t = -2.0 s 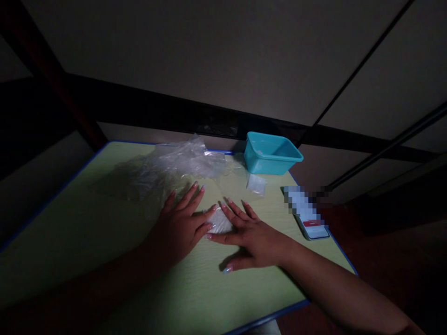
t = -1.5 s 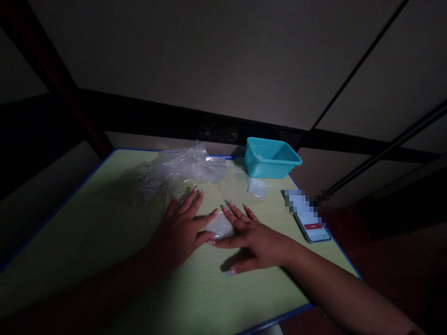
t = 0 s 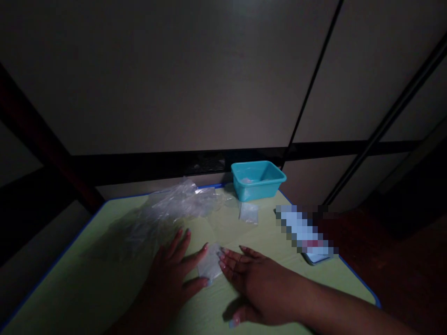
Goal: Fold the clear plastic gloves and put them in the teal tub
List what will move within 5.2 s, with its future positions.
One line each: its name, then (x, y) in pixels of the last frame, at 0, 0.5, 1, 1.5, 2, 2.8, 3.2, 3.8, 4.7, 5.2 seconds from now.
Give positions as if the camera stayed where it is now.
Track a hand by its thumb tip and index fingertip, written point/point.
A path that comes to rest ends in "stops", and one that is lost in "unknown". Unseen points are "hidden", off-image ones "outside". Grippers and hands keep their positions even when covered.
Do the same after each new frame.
folded clear plastic glove: (210, 263) (211, 262) (212, 261) (214, 262) (215, 264) (214, 264) (213, 265) (209, 273) (209, 256) (219, 248)
left hand: (202, 278)/(205, 249) (201, 277)/(203, 249) (198, 266)/(202, 239) (199, 265)/(208, 248) (202, 269)/(211, 252) (204, 272)/(204, 239) (204, 271)/(203, 238) (204, 263)/(212, 243) (203, 258)/(207, 259) unknown
right hand: (231, 333)/(218, 264) (230, 323)/(221, 262) (240, 269)/(227, 231) (270, 204)/(246, 206) (259, 210)/(239, 214) (237, 244)/(232, 241) (228, 259)/(222, 258) (227, 273)/(212, 271) (216, 271)/(218, 266) (226, 251)/(227, 258)

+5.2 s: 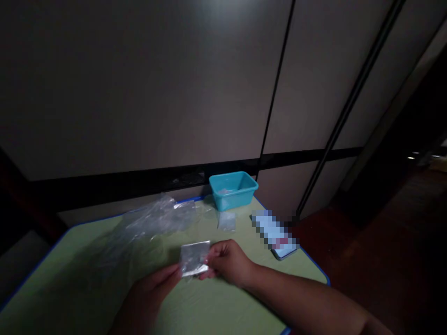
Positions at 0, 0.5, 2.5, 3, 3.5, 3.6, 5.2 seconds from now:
folded clear plastic glove: (195, 259) (233, 221) (239, 194) (237, 195) (236, 196) (235, 195) (236, 191)
right hand: (200, 259)/(203, 268) (242, 224)/(243, 230) (240, 189)/(242, 185) (238, 195)/(238, 192) (236, 196)/(237, 193) (238, 195)/(238, 193) (241, 188)/(247, 193)

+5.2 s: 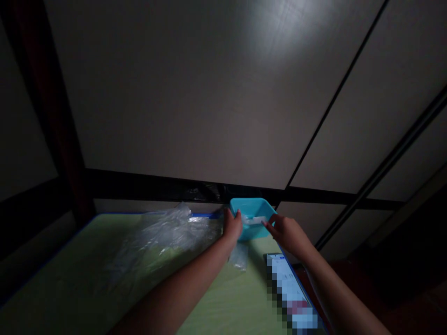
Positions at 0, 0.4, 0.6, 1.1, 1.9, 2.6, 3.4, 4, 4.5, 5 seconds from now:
clear plastic glove: hidden (179, 224) (174, 223) (179, 211) outside outside (179, 317) (177, 321) outside outside
left hand: (240, 208)/(236, 205) (183, 214)/(180, 206) (174, 221)/(172, 212) (183, 201)/(181, 195) (180, 294)/(161, 312) (182, 310)/(172, 314) (156, 278)/(174, 293) (155, 283)/(188, 281) (148, 268)/(173, 255) (150, 268)/(192, 292)
right hand: (264, 222)/(268, 229) (252, 261)/(254, 265) (224, 282)/(226, 281) (184, 315)/(195, 310) outside outside/(183, 321) (225, 272)/(213, 283) (218, 288)/(214, 270) (208, 288)/(214, 288) (208, 293)/(216, 295)

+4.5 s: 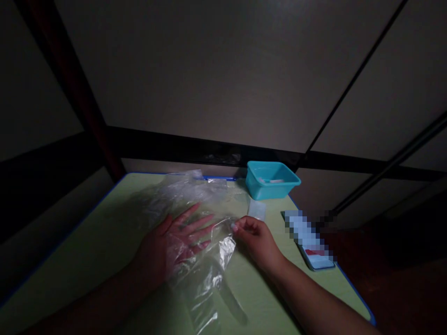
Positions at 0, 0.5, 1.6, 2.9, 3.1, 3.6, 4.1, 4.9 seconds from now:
clear plastic glove: (208, 265) (227, 270) (209, 273) (217, 272) (218, 274) (218, 276) (217, 278) (219, 281)
left hand: (176, 210)/(197, 205) (179, 209)/(218, 228) (194, 233)/(197, 223) (207, 273)/(218, 238) (208, 282)/(218, 239) (218, 284)/(218, 242) (209, 270)/(222, 251) (214, 304)/(223, 249)
right hand: (232, 227)/(237, 229) (232, 230)/(239, 234) (229, 239)/(230, 210) (255, 333)/(223, 246) (239, 310)/(225, 238) (226, 297)/(222, 257) (231, 298)/(234, 286) outside

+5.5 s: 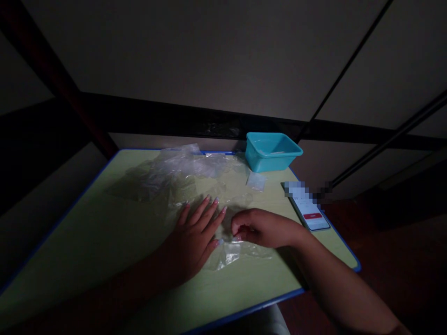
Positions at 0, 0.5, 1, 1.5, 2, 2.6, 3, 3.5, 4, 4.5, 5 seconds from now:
clear plastic glove: (222, 242) (225, 239) (226, 238) (226, 235) (224, 248) (213, 246) stops
left hand: (214, 237)/(225, 213) (220, 265)/(237, 249) (219, 262)/(239, 253) (220, 261)/(240, 245) (228, 276)/(236, 237) (202, 216)/(195, 209) (201, 216)/(194, 212) (198, 217)/(198, 220) (197, 217)/(202, 214) (204, 220)/(202, 218) (192, 197)/(198, 219)
right hand: (237, 239)/(237, 245) (235, 223)/(237, 216) (235, 216)/(245, 207) (234, 213)/(239, 195) (237, 214)/(231, 192) (227, 233)/(217, 205) (228, 224)/(220, 197) (229, 215)/(227, 186) (229, 225)/(214, 203) (229, 223)/(219, 221) (238, 233)/(223, 225)

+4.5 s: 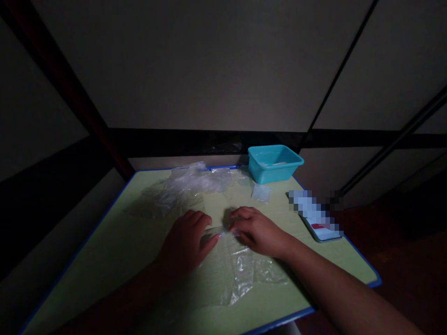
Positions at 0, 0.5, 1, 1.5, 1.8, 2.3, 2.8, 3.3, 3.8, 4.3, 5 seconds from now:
clear plastic glove: (225, 261) (224, 261) (225, 263) (222, 259) (222, 258) (232, 259) (234, 255) (217, 253) (220, 258) (220, 248) (219, 247)
left hand: (213, 233)/(211, 232) (201, 211)/(207, 232) (203, 210)/(205, 228) (199, 216)/(212, 204) (199, 219)/(214, 204) (226, 264)/(238, 240) (232, 293)/(249, 261) (192, 209)/(213, 218) (197, 219)/(216, 223) (204, 223)/(222, 229) (205, 218)/(223, 230)
right hand: (237, 235)/(227, 234) (246, 245)/(231, 237) (231, 247)/(229, 242) (223, 283)/(214, 230) (227, 285)/(215, 236) (252, 217)/(248, 203) (253, 213)/(254, 210) outside/(225, 315) outside/(231, 312) (262, 327)/(232, 287) (251, 277)/(237, 264)

